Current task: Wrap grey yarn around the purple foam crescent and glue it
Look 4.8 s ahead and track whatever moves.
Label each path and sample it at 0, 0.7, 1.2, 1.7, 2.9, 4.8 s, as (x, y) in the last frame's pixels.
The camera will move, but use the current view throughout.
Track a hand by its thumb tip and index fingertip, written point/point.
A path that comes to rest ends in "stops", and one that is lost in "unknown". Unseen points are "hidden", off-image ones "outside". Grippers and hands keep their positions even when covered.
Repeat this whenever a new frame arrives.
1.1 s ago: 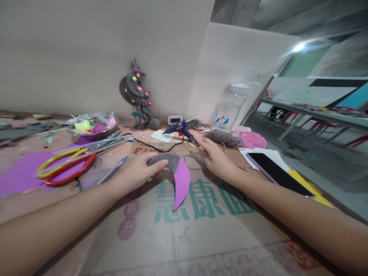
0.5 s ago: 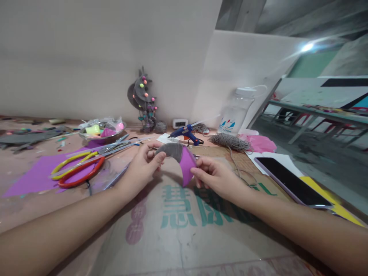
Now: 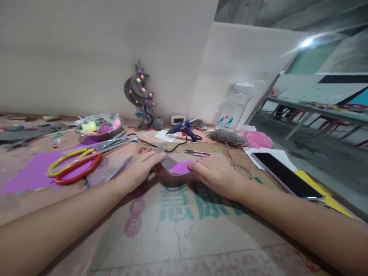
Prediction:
purple foam crescent partly wrapped in grey yarn: (174, 166) (175, 158) (176, 157) (176, 158) (171, 153) (170, 155)
blue hot glue gun: (183, 128) (183, 128) (182, 128) (190, 119) (205, 166) (203, 167)
left hand: (165, 152)/(165, 167) (167, 153)/(164, 160) (168, 153)/(166, 159) (168, 154)/(164, 160) (164, 150)/(161, 156) (165, 151)/(162, 157)
right hand: (192, 174)/(189, 170) (199, 143)/(200, 143) (180, 135)/(184, 133) (185, 126)/(185, 126) (194, 174)/(200, 173) (193, 175)/(196, 173)

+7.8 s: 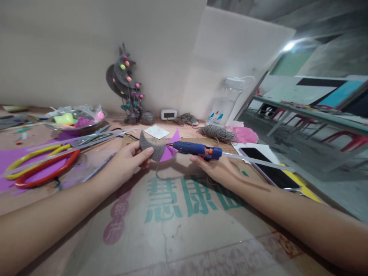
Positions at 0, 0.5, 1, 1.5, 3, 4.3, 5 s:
blue hot glue gun: (198, 150) (200, 157) (199, 154) (210, 124) (172, 124) stops
strand of grey yarn: (170, 178) (170, 178) (170, 178) (170, 178) (161, 167) (179, 148) (172, 158)
right hand: (191, 155)/(196, 159) (189, 163)/(192, 162) (189, 160)/(194, 163) (200, 126)/(196, 137) (165, 173)/(167, 175) (180, 146)/(182, 149) (173, 153)/(177, 156)

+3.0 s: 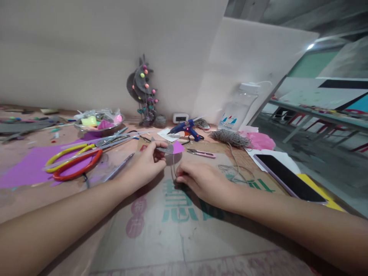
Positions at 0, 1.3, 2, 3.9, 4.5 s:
purple foam crescent partly wrapped in grey yarn: hidden (178, 156) (179, 162) (179, 168) (178, 165)
strand of grey yarn: (174, 170) (193, 153) (188, 163) stops
right hand: (179, 176)/(180, 178) (194, 151)/(195, 154) (190, 158)/(192, 161) (187, 160)/(189, 163) (188, 161)/(188, 160)

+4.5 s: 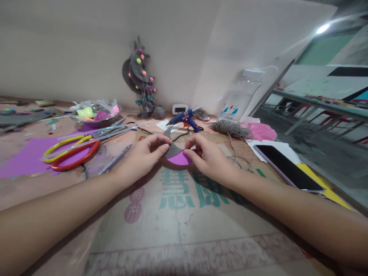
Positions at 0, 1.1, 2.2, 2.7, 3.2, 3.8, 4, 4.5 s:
purple foam crescent partly wrapped in grey yarn: (175, 154) (179, 154) (183, 152) (183, 151) (181, 154) (179, 154) stops
left hand: (169, 145)/(171, 143) (172, 152)/(179, 137) (172, 153)/(179, 149) (173, 156)/(180, 151) (175, 152)/(173, 158) (174, 153)/(167, 162) (173, 150)/(166, 160) (170, 146)/(163, 156)
right hand: (186, 150)/(186, 149) (178, 158)/(179, 159) (181, 152)/(181, 157) (181, 153)/(181, 157) (178, 157)/(178, 160) (174, 160)/(177, 158) (178, 152)/(177, 154) (184, 151)/(180, 150)

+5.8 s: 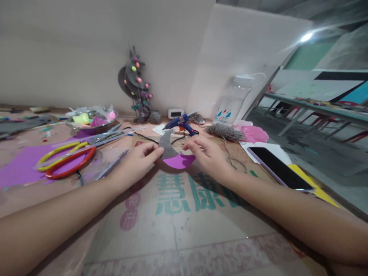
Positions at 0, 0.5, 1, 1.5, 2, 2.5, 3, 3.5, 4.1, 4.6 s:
strand of grey yarn: (184, 146) (179, 151) (183, 136) (179, 150) (179, 151) (187, 136) (188, 137) (181, 152) (185, 134) (181, 155)
small pink thread snips: (198, 147) (198, 147) (198, 147) (198, 147) (198, 147) (198, 147) (198, 147) (198, 147) (193, 153) (188, 158)
left hand: (163, 147)/(160, 155) (166, 149)/(161, 159) (164, 147)/(162, 156) (167, 151)/(164, 161) (169, 151)/(168, 153) (165, 148)/(164, 158) (167, 150)/(163, 159) (164, 146)/(160, 155) (165, 147)/(160, 162) (166, 149)/(160, 162)
right hand: (187, 141)/(185, 149) (176, 156)/(177, 154) (193, 134)/(185, 131) (176, 157)/(178, 158) (177, 156)/(178, 159) (193, 137)/(189, 133) (196, 138)/(194, 139) (183, 157)/(178, 156) (192, 131)/(189, 129) (192, 160)/(185, 156)

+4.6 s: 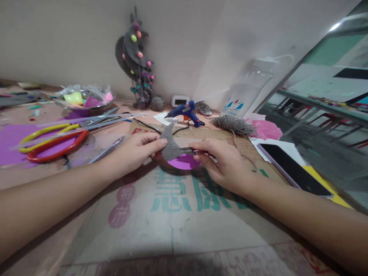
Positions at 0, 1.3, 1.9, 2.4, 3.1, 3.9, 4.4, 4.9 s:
strand of grey yarn: (185, 149) (244, 159) stops
small pink thread snips: (194, 152) (189, 157) (189, 158) (189, 158) (188, 160) (189, 155) stops
right hand: (198, 155)/(190, 150) (192, 157)/(189, 153) (192, 159)/(189, 155) (192, 158)/(189, 154) (191, 159)/(188, 157) (192, 157)/(189, 153) stops

